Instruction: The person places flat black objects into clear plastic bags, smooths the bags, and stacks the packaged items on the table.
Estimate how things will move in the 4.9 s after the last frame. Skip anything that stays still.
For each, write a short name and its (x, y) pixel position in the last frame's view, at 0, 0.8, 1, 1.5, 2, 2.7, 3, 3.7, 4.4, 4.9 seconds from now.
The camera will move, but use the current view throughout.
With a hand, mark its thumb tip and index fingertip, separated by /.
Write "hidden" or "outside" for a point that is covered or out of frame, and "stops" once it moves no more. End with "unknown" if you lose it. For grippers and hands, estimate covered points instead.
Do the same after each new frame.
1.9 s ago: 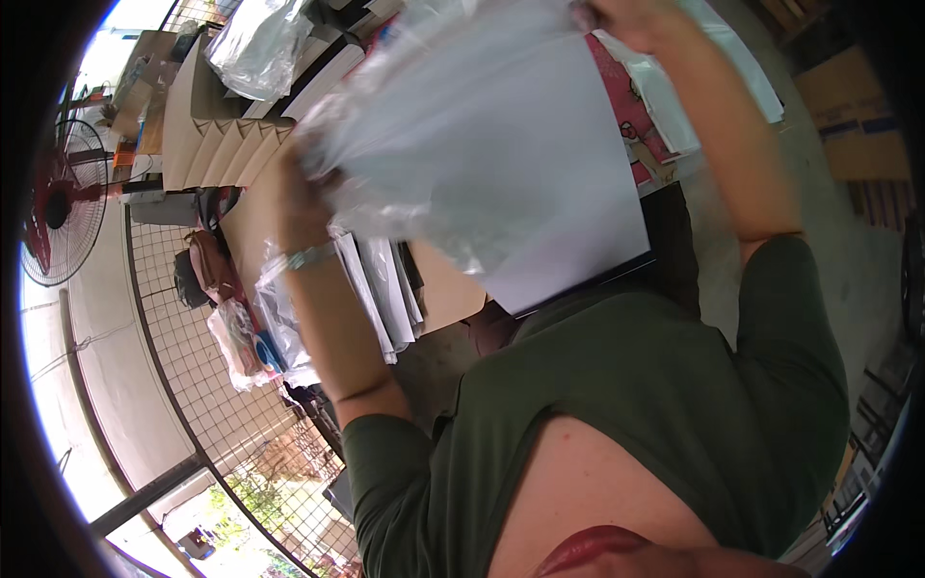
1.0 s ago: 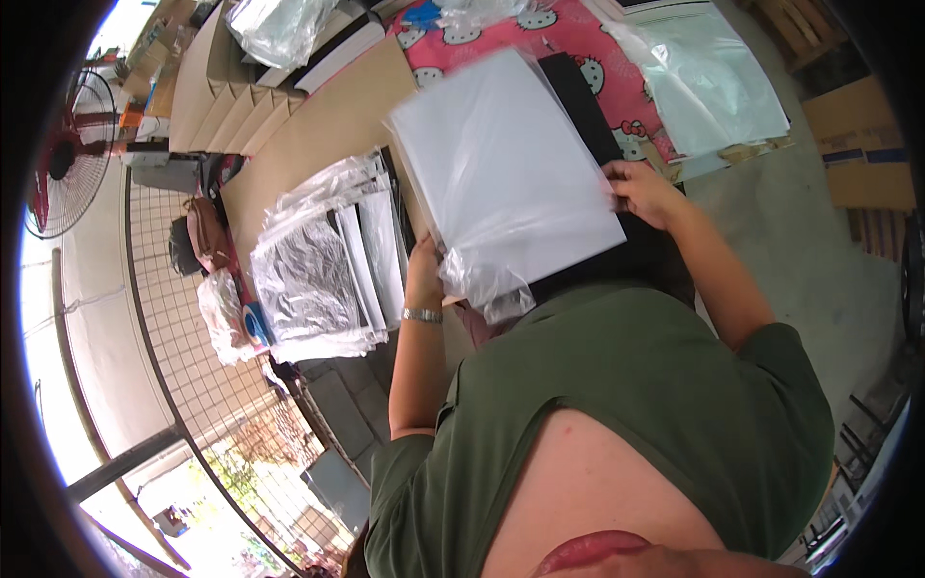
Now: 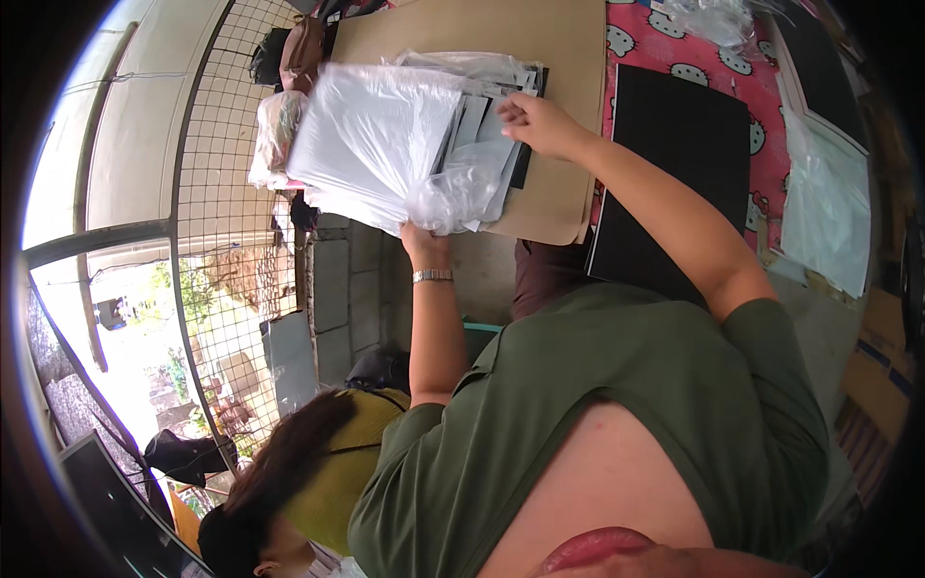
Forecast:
clear plastic bag: (455, 188) (559, 195) (549, 172) (604, 183) (785, 226) (778, 253) (775, 250) (668, 222) (711, 236) (683, 174)
left hand: (409, 207)/(418, 194) (518, 202)/(501, 139) (540, 197)/(523, 141) (519, 186)/(499, 145) (635, 225)/(637, 197) (702, 224)/(704, 211) (710, 231)/(708, 204) (624, 178)/(624, 138) (569, 169)/(579, 159) (535, 108)/(569, 97)
right hand: (506, 131)/(501, 114) (577, 153)/(557, 111) (579, 147)/(570, 132) (597, 147)/(579, 123) (718, 123)/(717, 117) (770, 196)/(772, 183) (752, 207)/(757, 199) (681, 161)/(679, 164) (779, 203)/(758, 202) (759, 172)/(736, 161)

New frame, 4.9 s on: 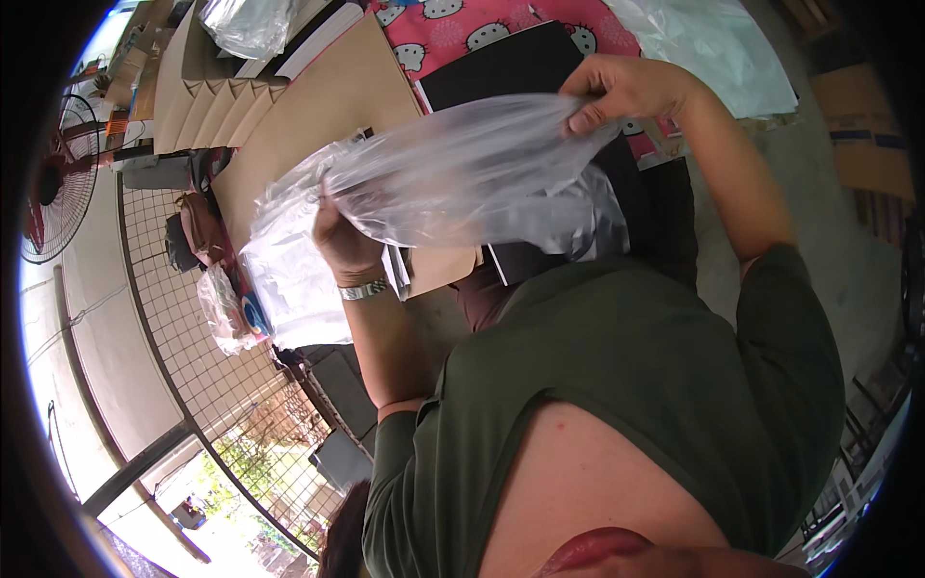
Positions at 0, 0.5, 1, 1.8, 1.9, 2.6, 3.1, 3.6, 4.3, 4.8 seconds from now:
flat black sheet: (528, 144) (528, 144) (528, 144) (493, 153) (498, 166) (495, 144) (477, 164) (478, 201) (348, 222) (299, 284)
clear plastic bag: (477, 173) (524, 122) (481, 66) (394, 73) (430, 107) (455, 91) (445, 125) (472, 204) (347, 223) (299, 284)
left hand: (343, 204)/(366, 169) (411, 167)/(430, 165) (418, 86)/(418, 82) (256, 163)/(284, 132) (255, 198)/(299, 160) (382, 167)/(398, 150) (390, 224)/(400, 208) (463, 320)/(466, 312) (378, 331)/(376, 321) (345, 316)/(349, 307)
right hand: (566, 95)/(544, 100) (593, 34)/(572, 35) (549, 21)/(550, 15) outside outside (594, 81)/(594, 74) (541, 124)/(550, 111) (618, 239)/(617, 231) (554, 219)/(550, 210) (654, 63)/(651, 39)

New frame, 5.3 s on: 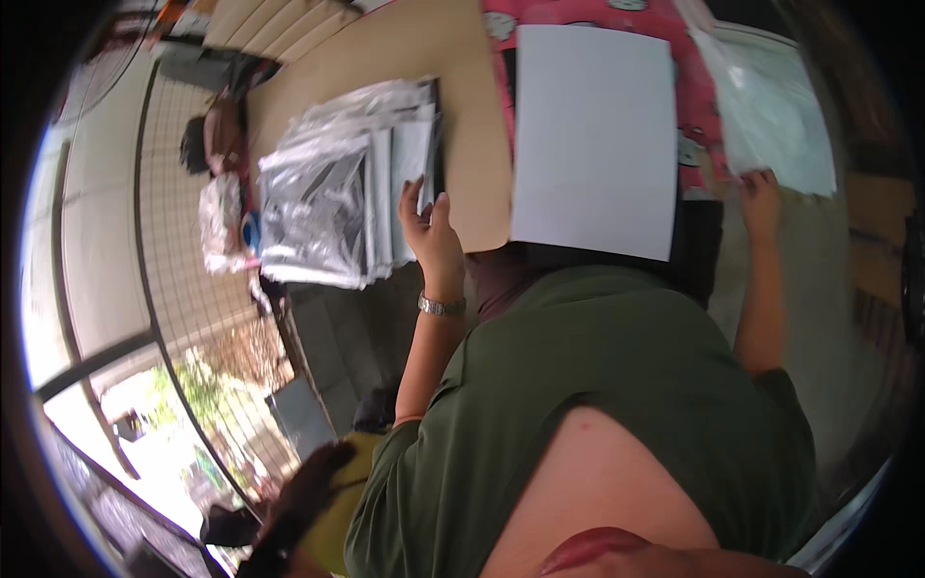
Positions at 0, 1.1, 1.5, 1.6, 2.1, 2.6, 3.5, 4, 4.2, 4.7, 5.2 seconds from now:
clear plastic bag: (759, 123) (748, 126) (731, 105) (695, 115) (564, 191) (562, 183) (582, 163) (563, 233) (578, 207) (580, 149) (602, 94)
left hand: (440, 200)/(421, 186) (468, 204)/(477, 195) (567, 196)/(570, 171) (600, 203)/(601, 157) (486, 148)/(501, 157) (480, 166)/(485, 155) (524, 152)/(488, 118) (445, 160)/(470, 167) (400, 187)/(432, 165) (437, 135)/(460, 136) (492, 137)/(507, 125)
right hand: (740, 183)/(744, 173) (753, 115)/(761, 102) (684, 143)/(684, 132) (640, 184)/(631, 167) (600, 132)/(597, 126) (628, 118)/(627, 94) (558, 114)/(560, 113) (605, 224)/(590, 219) (659, 208)/(640, 204) (665, 98)/(649, 106) (683, 58)/(672, 53)

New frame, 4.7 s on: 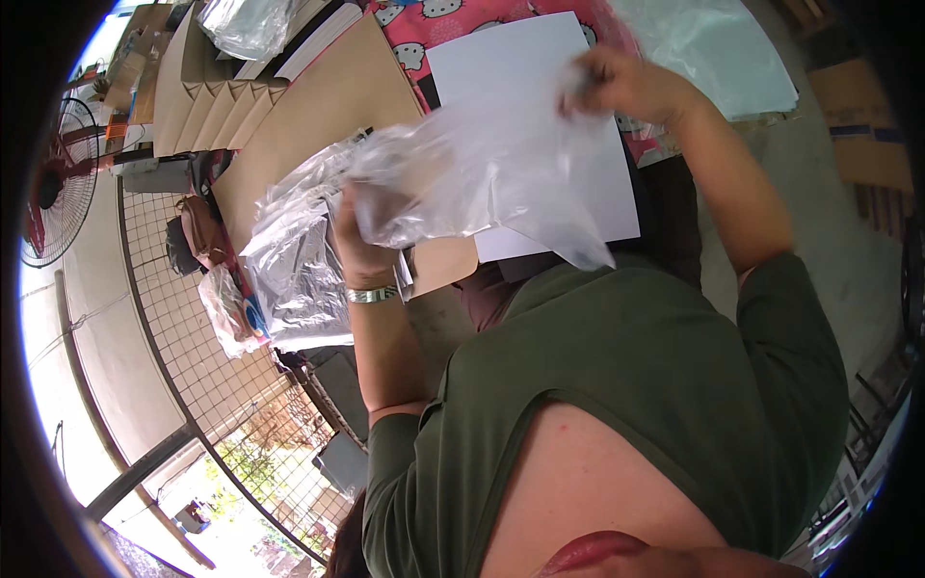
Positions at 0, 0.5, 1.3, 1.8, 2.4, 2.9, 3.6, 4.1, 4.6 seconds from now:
white sheet: (535, 137) (535, 137) (511, 119) (508, 234) (518, 154) (390, 181) (296, 282) (313, 277) (313, 277)
clear plastic bag: (484, 173) (506, 101) (462, 23) (503, 236) (513, 157) (386, 184) (296, 283) (313, 277) (313, 277)
clear plastic bag: hidden hidden hidden hidden hidden hidden (667, 64) (630, 137) (567, 192)
left hand: (371, 191)/(393, 184) (430, 169)/(445, 151) (338, 63)/(348, 65) (375, 272)/(384, 268) (480, 296)/(490, 300) (376, 279)/(380, 272) (345, 309)/(354, 309) (490, 264)/(458, 215) (510, 214)/(459, 144)
right hand: (573, 79)/(563, 92) (587, 27)/(575, 25) outside (644, 169)/(616, 142) (616, 244)/(611, 234) (566, 211)/(556, 200) (678, 93)/(685, 92) (539, 207)/(538, 188) (526, 120)/(553, 139)

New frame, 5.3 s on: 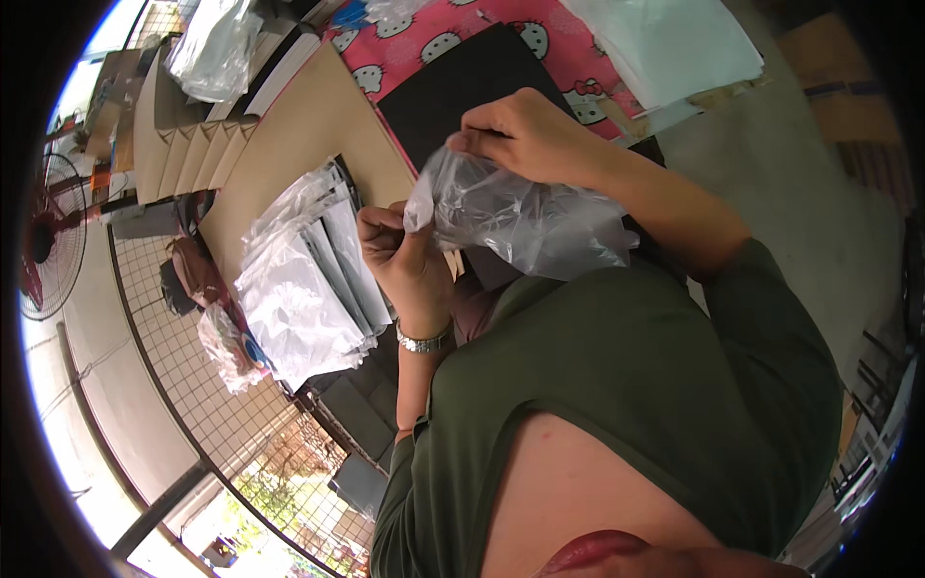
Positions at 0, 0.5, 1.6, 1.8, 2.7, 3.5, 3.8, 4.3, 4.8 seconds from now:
flat black sheet: (462, 108) (462, 108) (462, 108) (462, 108) (467, 184) (440, 135) (404, 145) (426, 125) (488, 187)
clear plastic bag: (513, 214) (509, 223) (458, 111) (454, 75) (397, 104) (410, 118) (371, 125) (394, 114) (453, 152)
left hand: (421, 210)/(409, 217) (395, 239)/(414, 225) (332, 178)/(348, 148) (363, 110)/(370, 108) (257, 216)/(250, 200) (339, 243)/(348, 229) (215, 209)/(232, 157) (363, 198)/(358, 193) (453, 253)/(439, 242)
right hand: (466, 145)/(480, 143) (530, 174)/(509, 186) (535, 57)/(509, 48) (511, 24)/(494, 11) outside (632, 76)/(613, 71) (602, 36)/(578, 38) (565, 111)/(556, 99) (565, 185)/(559, 160)

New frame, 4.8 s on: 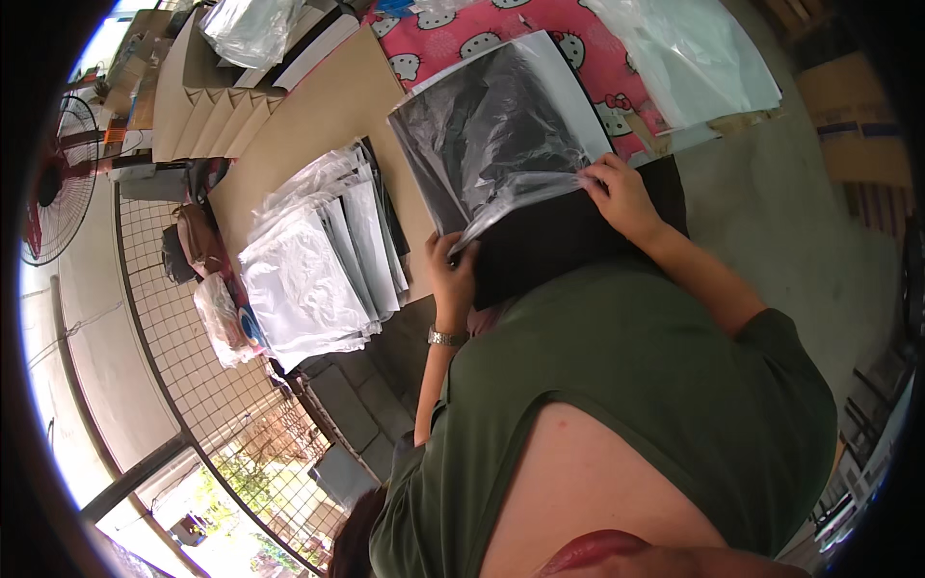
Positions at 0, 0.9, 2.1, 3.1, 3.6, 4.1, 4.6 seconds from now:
flat black sheet: (517, 181) (482, 192) (309, 252) stops
clear plastic bag: (491, 142) (482, 192) (309, 252) stops
clear plastic bag: hidden hidden (668, 54) (579, 172) (535, 214) (538, 127) (469, 120)
left hand: (471, 245)/(458, 232) (439, 286)/(442, 282) (403, 233)/(392, 221) (511, 176)/(494, 179) (432, 213)/(455, 200) (419, 200)/(437, 178) (361, 150)/(380, 134)
right hand: (588, 190)/(584, 166) (580, 249)/(589, 238) (640, 96)/(641, 91) (535, 110)/(540, 114) (598, 182)/(586, 197) (557, 69)/(539, 60) (550, 48)/(536, 53)

